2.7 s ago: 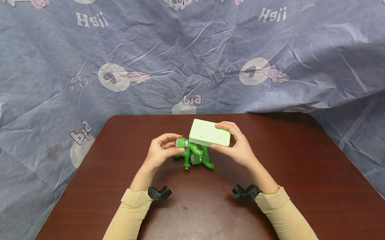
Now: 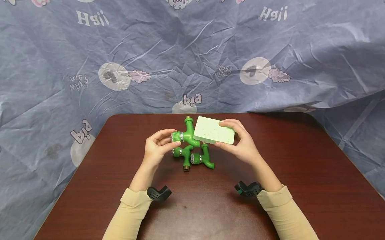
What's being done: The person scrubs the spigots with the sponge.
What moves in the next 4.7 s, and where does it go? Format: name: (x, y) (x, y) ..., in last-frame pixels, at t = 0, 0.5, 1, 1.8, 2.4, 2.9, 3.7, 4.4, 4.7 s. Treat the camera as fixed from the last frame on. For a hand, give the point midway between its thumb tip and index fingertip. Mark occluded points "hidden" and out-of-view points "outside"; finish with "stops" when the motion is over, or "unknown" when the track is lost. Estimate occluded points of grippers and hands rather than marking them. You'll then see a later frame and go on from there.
pale green sponge: (214, 131) (215, 133) (216, 133) (216, 132) (218, 130) (220, 131) (208, 143) stops
left hand: (181, 138) (181, 138) (182, 138) (183, 140) (182, 137) (182, 137) (187, 140) (189, 143) (190, 144)
right hand: (223, 134) (224, 136) (224, 137) (224, 135) (227, 134) (229, 134) (219, 145) stops

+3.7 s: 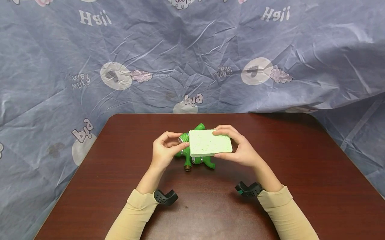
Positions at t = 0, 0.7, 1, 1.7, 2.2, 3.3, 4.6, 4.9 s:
pale green sponge: (210, 143) (210, 144) (210, 144) (215, 143) (218, 140) (217, 144) (208, 149) (212, 143)
left hand: (188, 140) (190, 143) (191, 144) (187, 139) (182, 135) (180, 133) (184, 134) (184, 134)

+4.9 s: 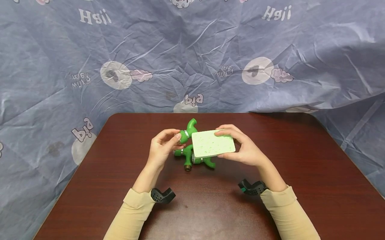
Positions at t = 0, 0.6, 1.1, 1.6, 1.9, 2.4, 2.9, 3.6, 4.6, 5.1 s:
green plastic spigot: (189, 132) (187, 135) (186, 140) (180, 138) (180, 138) (177, 137) (179, 137) (181, 138) (187, 143) (192, 148)
pale green sponge: (213, 143) (212, 143) (211, 143) (209, 147) (207, 147) (204, 148) (208, 144) (207, 142) (216, 134) (214, 134)
left hand: (184, 134) (189, 143) (186, 138) (184, 136) (184, 137) (181, 137) (175, 134) (187, 137) (191, 139) (197, 145)
right hand: (221, 147) (221, 146) (221, 146) (217, 149) (216, 149) (213, 150) (217, 146) (216, 145) (225, 138) (222, 138)

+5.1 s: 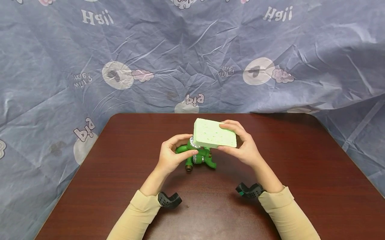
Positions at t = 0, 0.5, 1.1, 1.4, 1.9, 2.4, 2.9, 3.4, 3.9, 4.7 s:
green plastic spigot: (194, 147) (196, 148) (191, 144) (191, 143) (190, 147) (189, 148) (189, 145) (191, 142) (193, 139) (197, 147)
left hand: (198, 144) (199, 145) (193, 138) (192, 137) (190, 136) (190, 137) (189, 138) (189, 137) (187, 140) (193, 146)

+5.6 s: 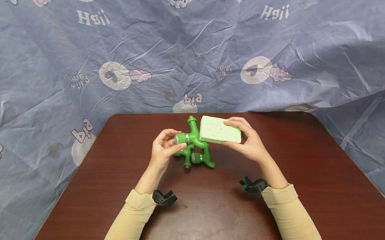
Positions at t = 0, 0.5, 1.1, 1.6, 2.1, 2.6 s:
green plastic spigot: (193, 137) (198, 143) (198, 145) (183, 139) (167, 144) (160, 150)
pale green sponge: (220, 130) (225, 134) (224, 128) (227, 133) (234, 141) (237, 147)
left hand: (185, 140) (189, 144) (192, 147) (177, 142) (162, 145) (156, 150)
right hand: (228, 134) (233, 136) (233, 132) (235, 136) (242, 144) (245, 148)

